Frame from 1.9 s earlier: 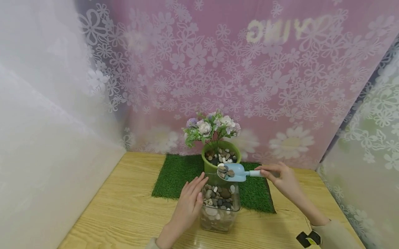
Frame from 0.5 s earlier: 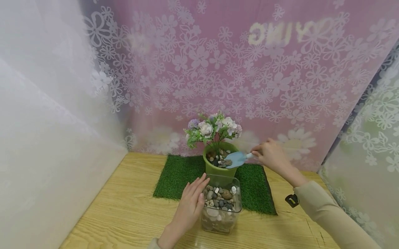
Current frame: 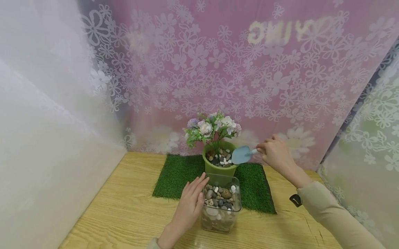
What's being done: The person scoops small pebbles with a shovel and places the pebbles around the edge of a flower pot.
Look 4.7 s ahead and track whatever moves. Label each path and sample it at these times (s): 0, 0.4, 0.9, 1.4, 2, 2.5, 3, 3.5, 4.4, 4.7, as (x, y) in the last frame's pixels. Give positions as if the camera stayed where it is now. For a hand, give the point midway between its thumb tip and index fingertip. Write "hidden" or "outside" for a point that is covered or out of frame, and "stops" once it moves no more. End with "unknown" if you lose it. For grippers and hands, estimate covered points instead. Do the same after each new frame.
small light blue shovel: (246, 154) (251, 147) (250, 158) (235, 181) (228, 193) (220, 193) (220, 193) (223, 189) (233, 191) (233, 190)
right hand: (261, 149) (271, 147) (274, 157) (255, 171) (241, 180) (234, 182) (236, 183) (242, 181) (255, 187) (254, 187)

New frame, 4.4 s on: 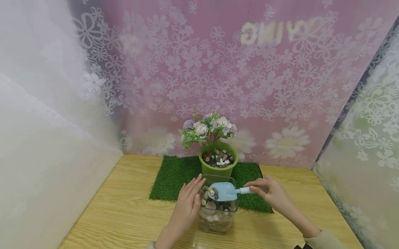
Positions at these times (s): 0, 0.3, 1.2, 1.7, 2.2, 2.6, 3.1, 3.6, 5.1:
small light blue shovel: (229, 192) (229, 190) (236, 174) (234, 157) (227, 154) (235, 151) (243, 149) (251, 156) (284, 191)
right hand: (251, 187) (250, 187) (258, 171) (252, 155) (242, 150) (249, 148) (262, 150) (272, 160) (303, 198)

